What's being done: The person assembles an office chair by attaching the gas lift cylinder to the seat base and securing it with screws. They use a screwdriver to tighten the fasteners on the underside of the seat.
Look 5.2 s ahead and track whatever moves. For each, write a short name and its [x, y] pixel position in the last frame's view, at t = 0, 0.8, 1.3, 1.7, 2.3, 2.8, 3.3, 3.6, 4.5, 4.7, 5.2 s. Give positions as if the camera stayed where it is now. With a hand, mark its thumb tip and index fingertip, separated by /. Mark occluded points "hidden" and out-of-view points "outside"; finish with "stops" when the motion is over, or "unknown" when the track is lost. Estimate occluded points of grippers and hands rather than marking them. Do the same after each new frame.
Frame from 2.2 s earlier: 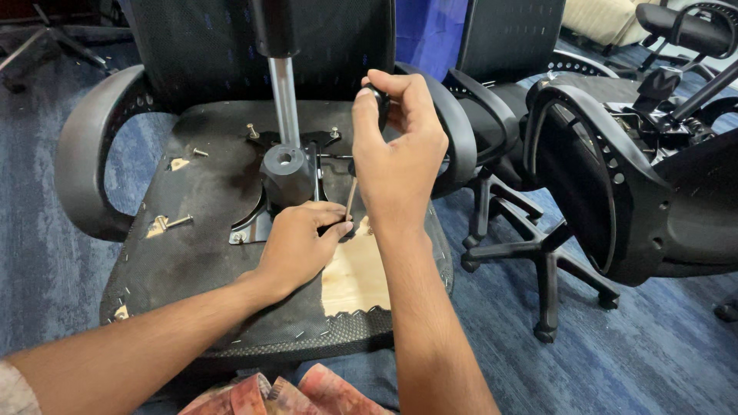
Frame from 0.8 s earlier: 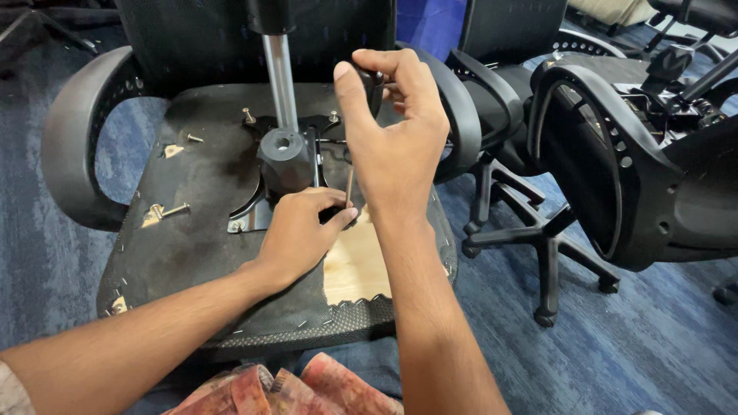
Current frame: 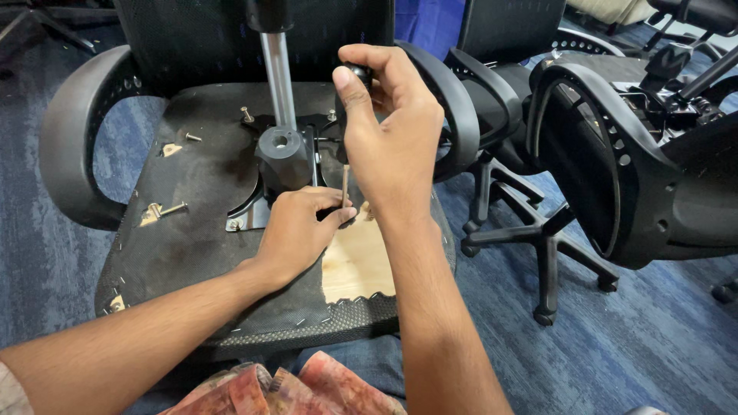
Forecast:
right hand: [340, 69]/[345, 55] [339, 76]/[357, 68] [349, 65]/[362, 63] [336, 77]/[349, 68] [346, 69]/[361, 62] [344, 70]/[358, 60] [350, 68]/[361, 65] [354, 68]/[361, 65] [369, 68]/[371, 60] [358, 72]/[370, 65] [346, 72]/[360, 69]

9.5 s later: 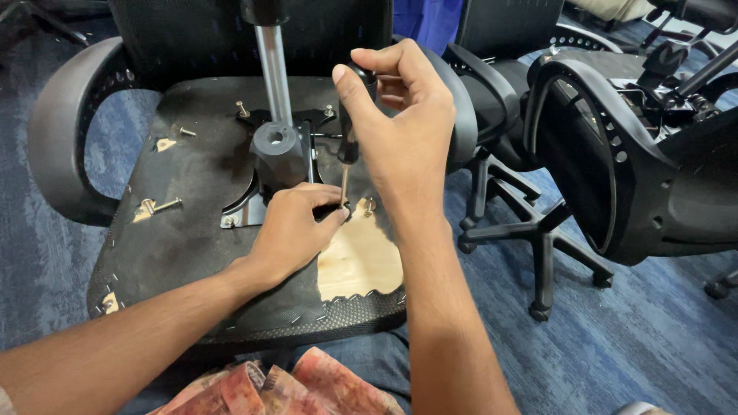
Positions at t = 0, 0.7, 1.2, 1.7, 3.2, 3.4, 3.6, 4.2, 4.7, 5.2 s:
right hand: [341, 73]/[356, 68] [337, 79]/[351, 69] [343, 70]/[349, 62] [348, 73]/[356, 65] [363, 68]/[369, 63] [353, 66]/[363, 70] [360, 70]/[362, 63] [348, 77]/[352, 63] [341, 78]/[352, 64] [339, 70]/[354, 69]

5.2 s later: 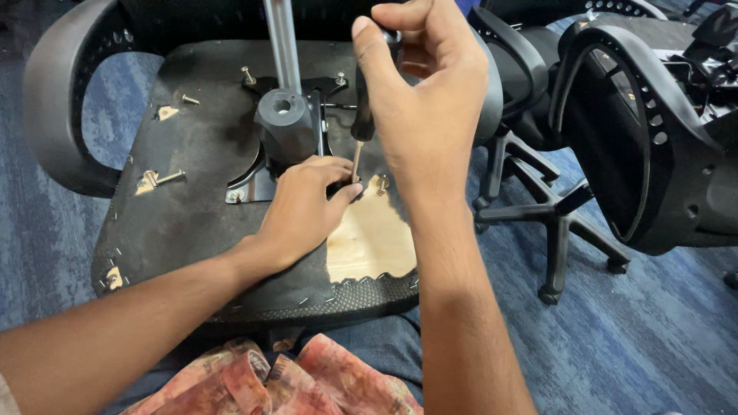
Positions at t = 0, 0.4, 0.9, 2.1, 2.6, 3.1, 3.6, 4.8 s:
right hand: [362, 21]/[380, 21] [360, 25]/[376, 19] [360, 22]/[380, 21] [352, 32]/[380, 30] [340, 38]/[371, 30] [358, 25]/[378, 27] [365, 23]/[387, 35] [365, 25]/[383, 23]

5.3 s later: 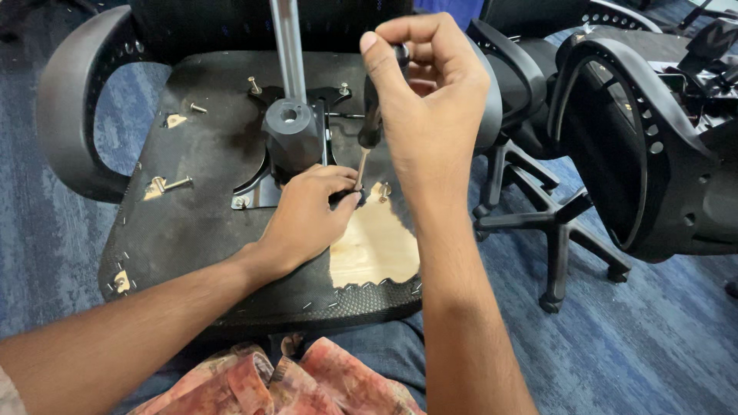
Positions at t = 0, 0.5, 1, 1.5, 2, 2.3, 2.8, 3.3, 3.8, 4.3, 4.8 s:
black-handled screwdriver: [372, 119] [369, 120] [371, 120] [358, 121] [362, 120] [363, 121] [368, 119] [357, 122] stops
right hand: [370, 35]/[382, 41] [356, 44]/[379, 48] [369, 41]/[388, 53] [342, 47]/[356, 47] [362, 48]/[377, 46] [353, 46]/[367, 44] [359, 37]/[382, 45] [348, 44]/[354, 32] [351, 54]/[368, 47] [361, 44]/[371, 41] [365, 47]/[369, 42]

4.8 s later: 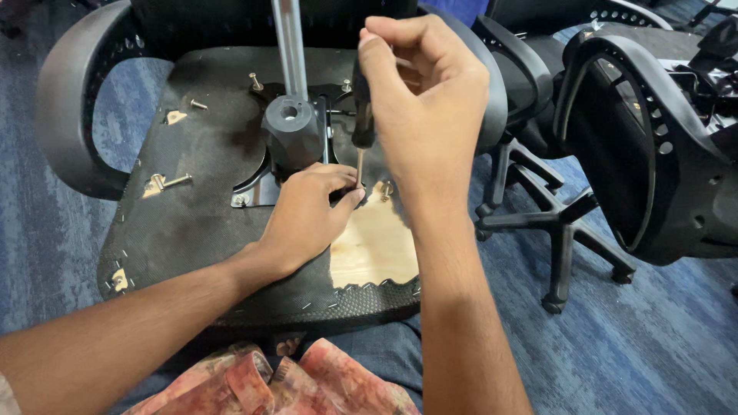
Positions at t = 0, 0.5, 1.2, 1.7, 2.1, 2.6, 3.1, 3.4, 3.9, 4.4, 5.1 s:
right hand: [368, 40]/[372, 35] [364, 36]/[377, 26] [373, 50]/[386, 44] [365, 48]/[370, 40] [362, 43]/[367, 43] [361, 42]/[369, 36] [371, 46]/[391, 29] [375, 50]/[380, 44] [364, 50]/[372, 43] [358, 48]/[365, 33] [367, 51]/[382, 50]

